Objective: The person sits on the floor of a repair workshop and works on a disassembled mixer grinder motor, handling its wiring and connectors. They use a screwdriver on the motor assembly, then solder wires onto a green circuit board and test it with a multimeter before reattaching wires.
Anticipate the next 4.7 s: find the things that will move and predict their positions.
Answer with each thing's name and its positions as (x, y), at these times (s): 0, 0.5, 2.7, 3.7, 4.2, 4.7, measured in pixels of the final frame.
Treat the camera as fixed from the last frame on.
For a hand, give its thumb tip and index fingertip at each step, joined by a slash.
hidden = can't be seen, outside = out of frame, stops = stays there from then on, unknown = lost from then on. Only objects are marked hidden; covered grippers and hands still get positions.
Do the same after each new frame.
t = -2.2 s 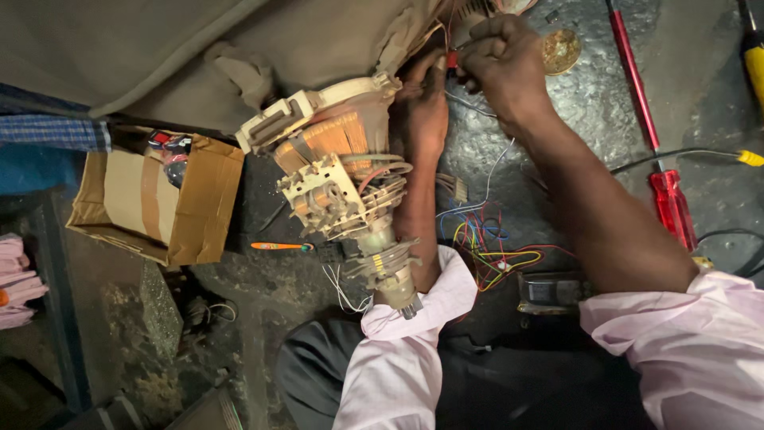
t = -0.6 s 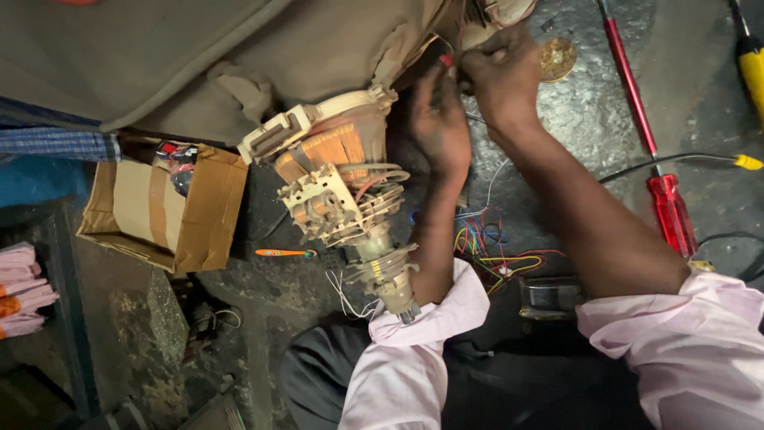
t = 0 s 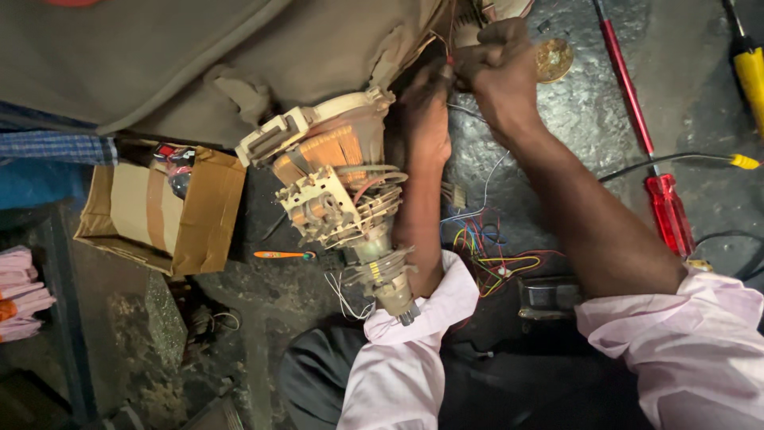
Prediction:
red tape roll: hidden hidden (450, 306) (428, 285) (429, 297) (425, 268)
left hand: (447, 72)/(449, 61) (442, 77)/(441, 60) (440, 303)/(432, 279) (436, 288)/(424, 263) (436, 296)/(423, 270) (420, 265)/(426, 253)
right hand: (460, 59)/(484, 34) (459, 60)/(481, 50) (492, 331)/(506, 322) (447, 288)/(444, 243) (461, 267)/(474, 265) (458, 280)/(473, 281)

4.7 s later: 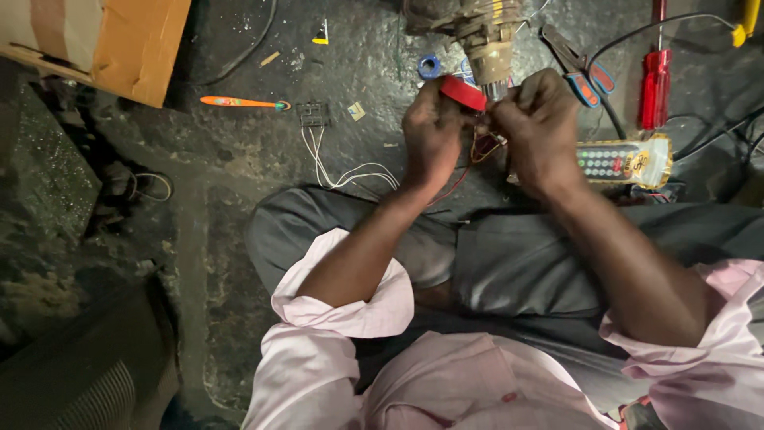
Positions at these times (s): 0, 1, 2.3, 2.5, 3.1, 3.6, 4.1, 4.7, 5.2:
red tape roll: (463, 93) (451, 85) (460, 133) (460, 133) (460, 133) (460, 133) hidden hidden hidden
red tape strip: hidden hidden (508, 114) (509, 126) (522, 76) outside outside outside outside
thin white wire: (540, 10) (540, 10) (540, 10) (540, 10) (540, 10) outside (524, 18) outside outside
left hand: (453, 94)/(464, 80) (461, 82)/(453, 64) (483, 111)/(478, 75) (491, 119)/(486, 89) (513, 94)/(509, 55) outside outside outside outside
right hand: (501, 104)/(521, 102) (479, 103)/(505, 86) (512, 93)/(543, 74) (513, 106)/(537, 86) (530, 95)/(534, 83) outside outside outside outside

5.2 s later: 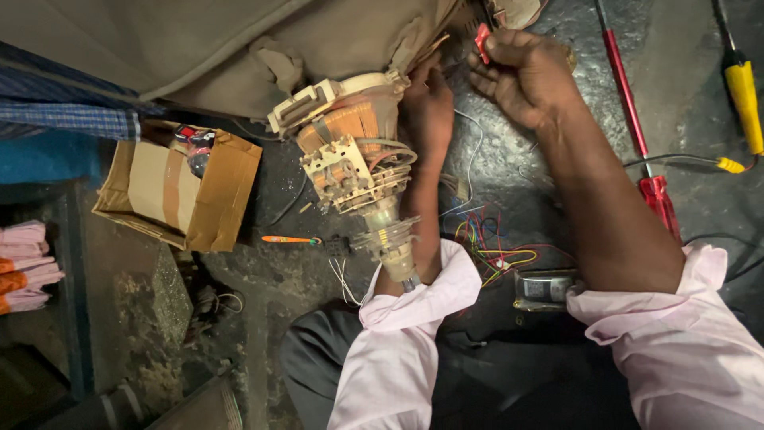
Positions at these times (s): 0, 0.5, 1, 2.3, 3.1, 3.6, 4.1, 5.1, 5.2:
red tape strip: (482, 42) (469, 48) (469, 46) (453, 58) (453, 59) (463, 64) (475, 69) (461, 54) (464, 56)
thin white wire: (480, 134) (488, 138) (491, 137) (486, 147) (490, 141) (493, 141) (489, 143) (497, 145) (499, 145)
left hand: (436, 70)/(435, 52) (446, 71)/(444, 53) (456, 60)/(452, 45) (451, 75)/(451, 70) (451, 76)/(449, 57) (451, 72)/(452, 59) (458, 77)/(464, 58) stops
right hand: (492, 41)/(488, 42) (475, 51)/(477, 52) (477, 50)/(477, 46) (465, 61)/(474, 38) (463, 63)/(473, 40) (460, 65)/(475, 40) (476, 51)/(472, 51) (471, 54)/(478, 52) (472, 53)/(481, 49)

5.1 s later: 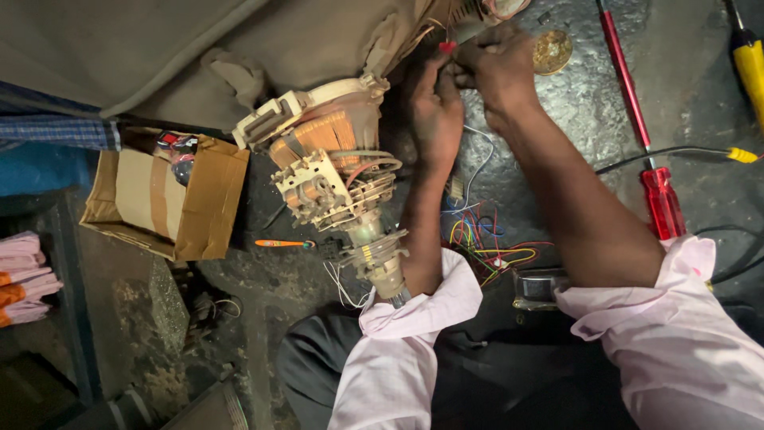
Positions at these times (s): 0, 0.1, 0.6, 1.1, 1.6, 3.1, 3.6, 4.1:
thin white wire: (489, 142) (491, 142) (483, 153) (463, 136) (459, 136) (487, 134) stops
left hand: (449, 75)/(451, 51) (450, 70)/(447, 50) (456, 78)/(453, 46) (447, 56)/(447, 48) stops
right hand: (458, 45)/(466, 43) (459, 45)/(468, 40) (464, 40)/(494, 25) (461, 45)/(484, 25) (460, 47)/(478, 14) (461, 44)/(483, 27) (472, 36)/(495, 14) (468, 46)/(484, 22)

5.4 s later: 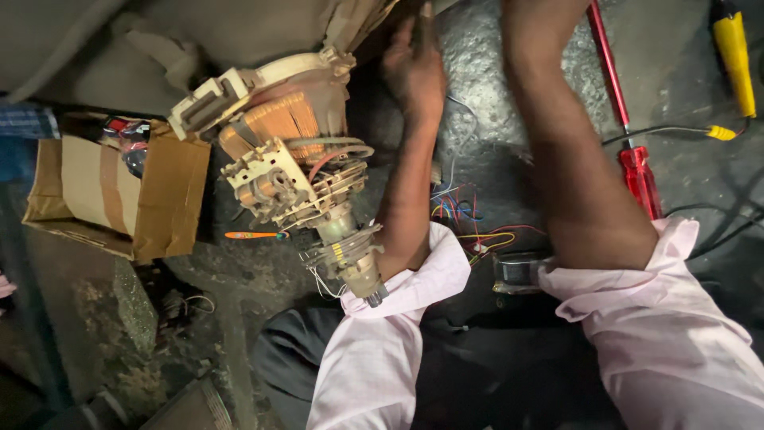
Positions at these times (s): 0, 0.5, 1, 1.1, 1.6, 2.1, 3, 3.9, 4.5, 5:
thin white wire: (473, 117) (476, 121) (474, 133) (482, 133) (473, 119) (455, 150) (459, 132) stops
left hand: (427, 16)/(434, 27) (427, 25)/(428, 21) (452, 71)/(463, 70) (476, 97)/(488, 95) (512, 221)/(508, 180) (449, 285)/(450, 264) (448, 247)/(437, 228) (429, 267)/(428, 256) (414, 258)/(412, 249) (397, 263)/(398, 251)

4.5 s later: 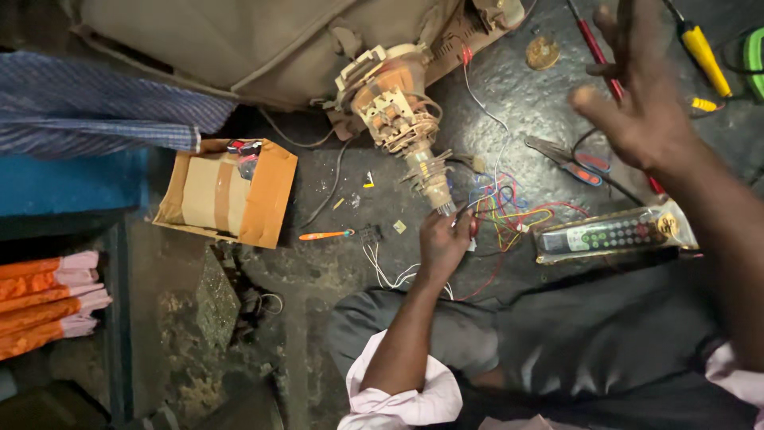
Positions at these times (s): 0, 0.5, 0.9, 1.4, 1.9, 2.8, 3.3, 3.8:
left hand: (469, 213)/(467, 207) (455, 221)/(454, 213) (453, 221)/(452, 214) (463, 224)/(459, 212) (460, 211)/(454, 214) (455, 209)/(450, 201) stops
right hand: (562, 106)/(611, 3) (555, 115)/(560, 97) (558, 107)/(569, 92) (551, 136)/(564, 76) (553, 145)/(555, 117) (559, 138)/(567, 128) (563, 132)/(568, 121) unknown

